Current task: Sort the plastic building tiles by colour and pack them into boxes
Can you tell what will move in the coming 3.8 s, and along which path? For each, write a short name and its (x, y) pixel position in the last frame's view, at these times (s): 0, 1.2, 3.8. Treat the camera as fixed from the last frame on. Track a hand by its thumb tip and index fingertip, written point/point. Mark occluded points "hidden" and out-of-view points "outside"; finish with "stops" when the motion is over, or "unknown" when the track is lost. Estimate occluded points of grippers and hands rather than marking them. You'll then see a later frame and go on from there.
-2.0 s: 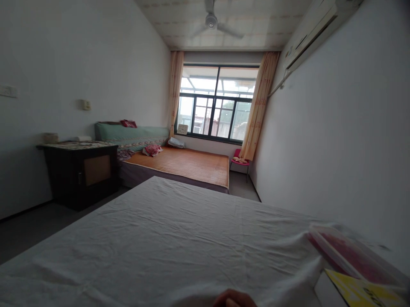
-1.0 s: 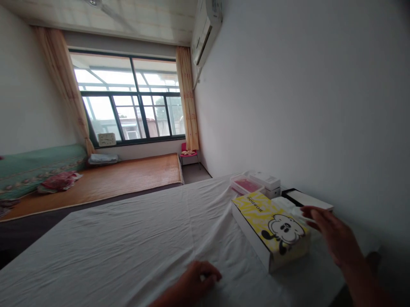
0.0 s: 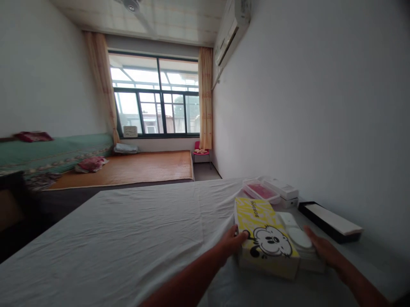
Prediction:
yellow cartoon box: (264, 235) outside (33, 256)
white box with moulded lid: (299, 241) (83, 274) (83, 274)
clear tub of pink pieces: (260, 192) (260, 192) (229, 194)
small white carton stack: (281, 192) hidden (251, 196)
left hand: (250, 233)/(251, 228) outside unknown
right hand: (304, 227)/(301, 233) (90, 285)/(93, 284) (252, 190)/(252, 193)

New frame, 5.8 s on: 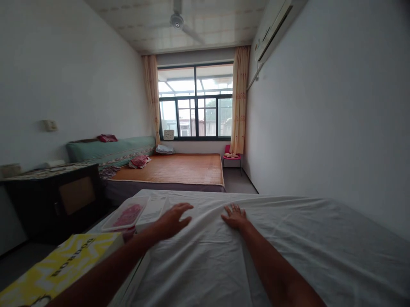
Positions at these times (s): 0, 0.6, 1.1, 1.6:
long black box with white insert: outside outside (357, 270) (256, 237)
left hand: (189, 220)/(192, 209) outside outside outside
right hand: (222, 215)/(226, 207) (301, 247)/(299, 236) unknown

